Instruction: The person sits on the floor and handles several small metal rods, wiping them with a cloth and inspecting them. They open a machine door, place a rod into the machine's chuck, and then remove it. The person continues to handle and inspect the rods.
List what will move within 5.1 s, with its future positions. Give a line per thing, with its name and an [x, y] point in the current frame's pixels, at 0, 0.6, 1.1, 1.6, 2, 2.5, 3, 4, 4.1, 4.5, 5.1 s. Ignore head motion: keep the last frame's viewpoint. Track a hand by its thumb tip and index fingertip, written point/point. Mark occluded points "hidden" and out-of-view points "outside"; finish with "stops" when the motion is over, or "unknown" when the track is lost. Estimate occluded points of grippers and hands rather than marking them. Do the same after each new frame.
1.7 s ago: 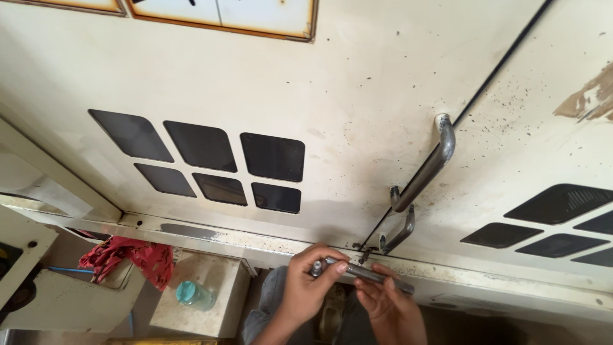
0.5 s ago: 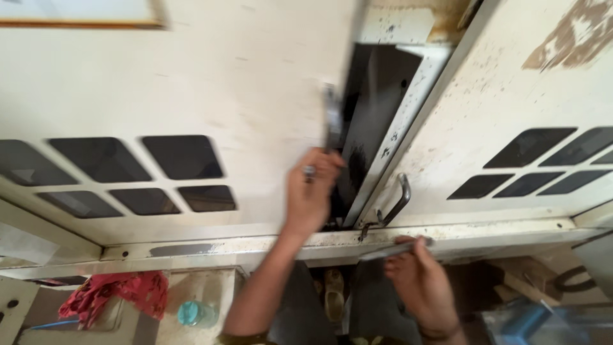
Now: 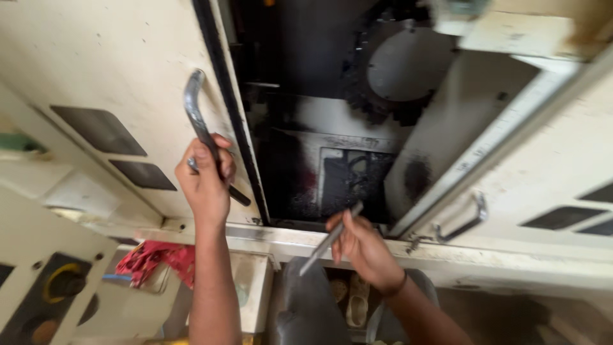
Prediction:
cream sliding machine door with long handle: [125, 96] outside outside outside outside outside outside [66, 133] [87, 140] [182, 131] [296, 122]
cream sliding machine door with short handle: [551, 172] [551, 172] [551, 172] [551, 172] [551, 172] [551, 172] [551, 172] [551, 172] [551, 172] outside outside
small steel rod: [193, 165] [88, 150] [65, 145] [73, 134] [71, 132] [52, 122] [48, 122] [81, 167] [102, 179] [230, 195] [382, 203]
small steel rod: [330, 239] [291, 69] [296, 54] [278, 56] [260, 53] [255, 45] [255, 40] [250, 93] [250, 93] [250, 93] hidden
small steel rod: hidden [262, 69] [282, 86] [274, 90] [264, 107] [275, 110] [279, 103] [417, 212] [491, 248] [470, 233] [458, 240]
left hand: [199, 146]/[227, 148] [81, 125]/[114, 124] [55, 119]/[92, 120] [60, 106]/[97, 110] [55, 105]/[92, 109] [34, 92]/[75, 96] [21, 92]/[67, 95] [69, 149]/[95, 148] [94, 163]/[118, 159] [231, 174]/[246, 169] [402, 189]/[409, 179]
right hand: [349, 210]/[329, 228] [291, 56]/[284, 62] [325, 54]/[306, 51] [305, 49]/[286, 52] [270, 48]/[263, 61] [261, 64]/[276, 45] [262, 55]/[275, 39] [387, 193]/[386, 175] [473, 218]/[475, 201] [452, 215]/[440, 214] [489, 227]/[465, 241]

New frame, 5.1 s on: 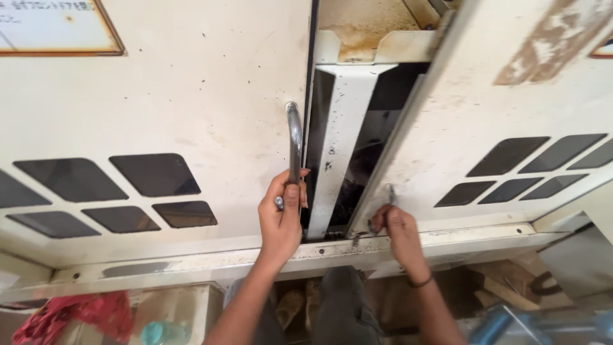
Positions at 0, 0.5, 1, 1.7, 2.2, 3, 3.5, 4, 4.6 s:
cream sliding machine door with long handle: [158, 129] [372, 85] stops
cream sliding machine door with short handle: [508, 120] [571, 136] outside outside outside outside outside outside outside
small steel rod: [279, 203] [329, 206] [369, 208] [437, 206] [401, 137] [382, 100] [358, 75] [396, 99] [407, 100]
small steel rod: hidden [421, 98] [421, 98] [421, 98] [421, 98] [402, 101] [387, 117] [396, 136] [396, 147]
left hand: [294, 185]/[304, 174] [268, 233]/[270, 201] [383, 199]/[386, 196] [452, 195]/[453, 192] [408, 139]/[406, 137] [381, 87]/[390, 91] [361, 74]/[374, 75] [381, 89]/[394, 96] [403, 90]/[409, 97]
right hand: [395, 207]/[380, 225] [480, 198]/[455, 213] [536, 192]/[506, 208] [549, 185]/[519, 197] [547, 183]/[519, 196] [549, 184]/[524, 196] [566, 195]/[537, 207] stops

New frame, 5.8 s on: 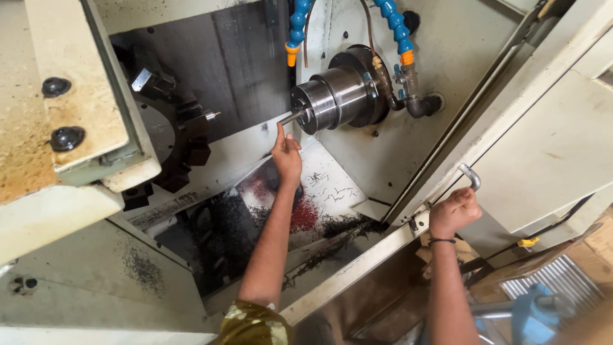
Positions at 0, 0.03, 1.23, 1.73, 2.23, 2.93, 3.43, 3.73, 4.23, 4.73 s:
cream sliding machine door with short handle: [527, 105] [527, 105] [527, 102] [527, 103] [531, 97] [337, 140] [270, 260] [301, 260] outside outside
left hand: [292, 135]/[280, 123] [292, 135]/[280, 123] [290, 133]/[278, 122] [295, 135]/[279, 122] [295, 135]/[285, 119] outside outside outside outside outside
right hand: [471, 190]/[452, 200] [470, 190]/[452, 199] [472, 192]/[453, 202] [474, 195]/[454, 205] [465, 197]/[446, 205] [317, 248]/[311, 261] [291, 280]/[284, 292] [291, 297]/[284, 313] outside outside

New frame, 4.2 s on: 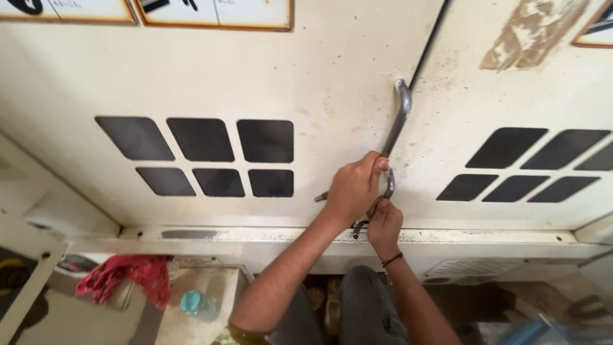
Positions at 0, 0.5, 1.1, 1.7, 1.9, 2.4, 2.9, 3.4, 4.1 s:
cream sliding machine door with long handle: [254, 110] [247, 115] [48, 179] stops
cream sliding machine door with short handle: [512, 115] [479, 124] hidden hidden hidden [453, 212] stops
small steel rod: hidden hidden hidden [205, 296] [222, 286] hidden hidden hidden hidden
small steel rod: [322, 197] [322, 203] hidden hidden hidden [264, 265] [376, 271] [436, 314] outside
left hand: [381, 160]/[381, 165] [385, 158]/[388, 159] [33, 291]/[40, 293] outside outside [240, 219]/[239, 211] [351, 218]/[366, 211] [433, 295]/[449, 296] outside/[488, 332]
right hand: [385, 200]/[374, 216] [386, 199]/[374, 214] [293, 218]/[289, 219] [178, 305]/[175, 304] [199, 293]/[196, 294] [312, 250]/[309, 247] [379, 289]/[382, 284] [432, 326]/[432, 323] outside

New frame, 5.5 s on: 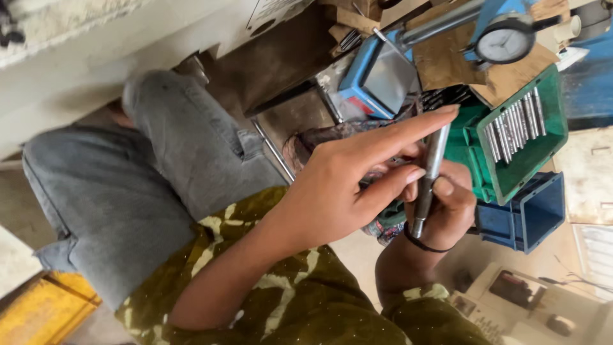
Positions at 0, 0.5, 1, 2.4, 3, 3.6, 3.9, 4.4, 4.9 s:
small steel rod: [429, 177] [387, 168] [381, 153] [377, 153] [379, 150] [367, 150] [367, 145] [362, 143] [367, 139]
left hand: [418, 173]/[441, 112] [376, 168]/[376, 107] [361, 153]/[366, 130] [367, 160]/[362, 135] [363, 156]/[364, 140] [353, 153]/[354, 138] [347, 149]/[343, 141] stops
right hand: [451, 182]/[410, 180] [411, 168]/[381, 175] [391, 149]/[372, 158] [386, 153]/[366, 150] [390, 150]/[369, 141] [363, 163]/[359, 154] [362, 158]/[362, 149] [357, 154]/[364, 147] [361, 144]/[371, 140]

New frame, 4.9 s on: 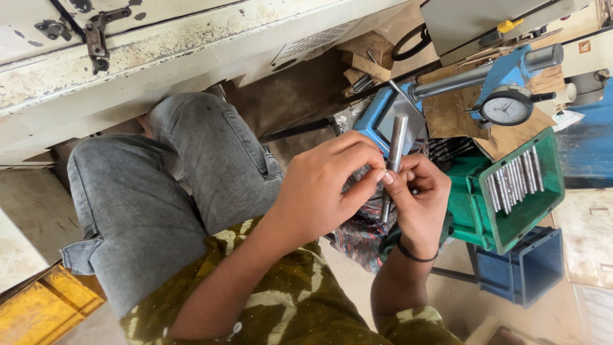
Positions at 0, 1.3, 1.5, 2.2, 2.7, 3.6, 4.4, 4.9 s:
small steel rod: [393, 168] [389, 175] [389, 177] [385, 179] [385, 181] [385, 188] [389, 192] [392, 193]
left hand: [381, 173]/[375, 167] [384, 169]/[389, 111] [377, 174]/[393, 124] [377, 174]/[381, 130] [379, 172]/[383, 130] [380, 186]/[381, 136] [383, 189]/[393, 138] [378, 188]/[402, 134]
right hand: [383, 173]/[392, 170] [376, 181]/[394, 180] [376, 182]/[395, 182] [373, 184]/[391, 186] [373, 187]/[390, 188] [375, 194]/[389, 192] [382, 194]/[387, 193] [388, 196]/[391, 196]

